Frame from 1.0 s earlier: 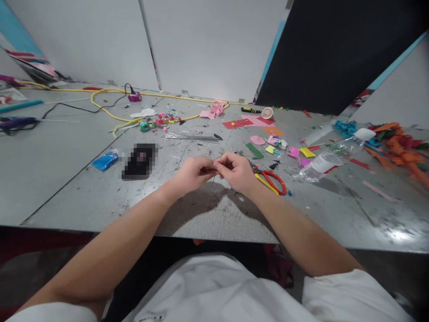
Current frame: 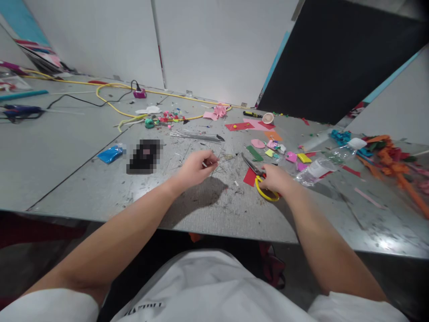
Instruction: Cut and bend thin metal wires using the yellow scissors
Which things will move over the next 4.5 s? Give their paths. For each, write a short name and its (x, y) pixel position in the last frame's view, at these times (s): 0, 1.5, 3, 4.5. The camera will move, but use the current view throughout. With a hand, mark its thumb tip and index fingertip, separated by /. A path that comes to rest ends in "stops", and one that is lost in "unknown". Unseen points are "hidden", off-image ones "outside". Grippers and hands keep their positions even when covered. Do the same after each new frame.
scissors with yellow and red handles: (259, 176) (254, 181) (233, 175) (255, 182)
right hand: (262, 185)/(261, 174) (241, 190)/(249, 174) (226, 179)/(240, 174) (257, 185)/(260, 183)

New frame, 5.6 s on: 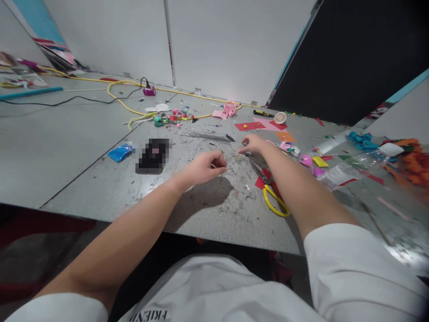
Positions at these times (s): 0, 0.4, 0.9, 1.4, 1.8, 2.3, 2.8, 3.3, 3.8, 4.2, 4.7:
thin metal wire: (222, 166) (222, 166) (224, 166) (225, 168) (224, 169) (226, 170) (229, 183) (227, 174) (226, 171) stops
short thin metal wire piece: hidden hidden (235, 145) (227, 161) (225, 165) (226, 164) (231, 167) (226, 164) stops
left hand: (225, 170)/(223, 170) (226, 171)/(223, 170) (228, 172)/(225, 170) (228, 172)/(224, 171) (228, 173)/(223, 173) (229, 176)/(225, 174) (234, 183)/(227, 179) (230, 179)/(225, 176) (229, 178)/(225, 176) (229, 178)/(226, 176) (227, 182)/(228, 179)
right hand: (239, 153)/(242, 144) (240, 149)/(241, 139) (235, 146)/(240, 136) (226, 163)/(230, 157) (223, 167)/(226, 165) (225, 164)/(226, 166) (229, 163)/(231, 164) (224, 167)/(227, 168) (224, 168)/(229, 166) (226, 168)/(228, 162) (226, 167)/(228, 169)

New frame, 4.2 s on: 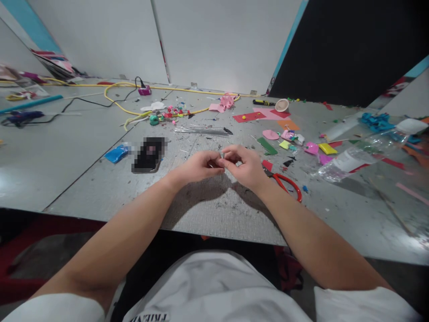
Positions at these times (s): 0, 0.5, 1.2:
left hand: (225, 172)/(221, 170) (223, 176)/(224, 173) (225, 163)/(226, 162)
right hand: (221, 161)/(222, 156) (221, 160)/(223, 163) (225, 151)/(224, 156)

